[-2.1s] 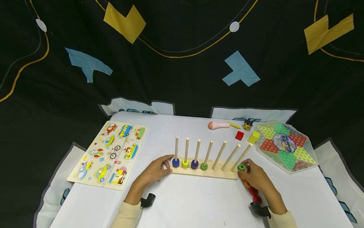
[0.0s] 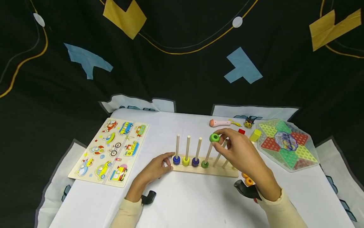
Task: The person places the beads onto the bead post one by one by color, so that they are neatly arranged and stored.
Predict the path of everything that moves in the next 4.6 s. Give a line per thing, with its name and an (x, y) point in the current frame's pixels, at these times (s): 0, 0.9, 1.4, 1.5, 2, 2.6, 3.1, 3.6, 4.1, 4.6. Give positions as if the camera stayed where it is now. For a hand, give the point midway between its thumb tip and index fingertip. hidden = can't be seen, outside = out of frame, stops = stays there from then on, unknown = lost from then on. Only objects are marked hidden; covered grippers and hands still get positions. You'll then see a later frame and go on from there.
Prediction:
green wooden bead: (214, 137) (206, 162) stops
red wooden bead: (258, 198) (258, 198) (258, 198) (258, 198) (257, 198) (267, 176) (241, 142) (228, 138) (214, 165) (214, 165)
right hand: (209, 140) (250, 136) (256, 179) (253, 186) (251, 196) (259, 174) (234, 143) (222, 140) (230, 136) (265, 156)

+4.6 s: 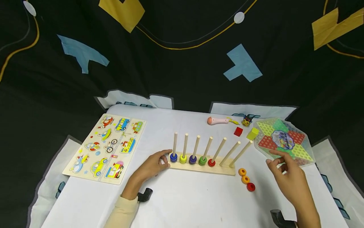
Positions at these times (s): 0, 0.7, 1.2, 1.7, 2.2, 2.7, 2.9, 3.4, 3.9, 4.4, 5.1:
red wooden bead: (251, 187) (251, 186) (254, 185) (266, 157) (233, 137) (227, 136) (226, 138) (213, 161) stops
orange wooden bead: (246, 179) (246, 179) (246, 179) (246, 179) (246, 179) (246, 179) (246, 179) (246, 179) (246, 179) (246, 180) (253, 175)
right hand: (263, 155) (244, 183) (247, 183) (259, 156) (226, 138) (220, 139) (220, 139) (245, 136) (248, 158) (239, 177) (246, 173)

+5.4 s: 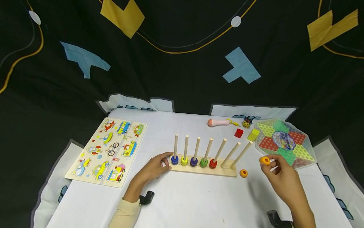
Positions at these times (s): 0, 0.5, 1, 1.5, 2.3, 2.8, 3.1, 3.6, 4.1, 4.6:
orange wooden bead: (265, 161) (253, 142) (240, 143) (222, 165) stops
orange wooden bead: (243, 173) (243, 173) (243, 173) (243, 173) (243, 173) (243, 173) (248, 168) (267, 146) (242, 141) (236, 143)
right hand: (258, 159) (247, 143) (233, 142) (242, 140) (241, 169) (236, 172) (241, 167) (260, 146) (236, 142) (232, 142)

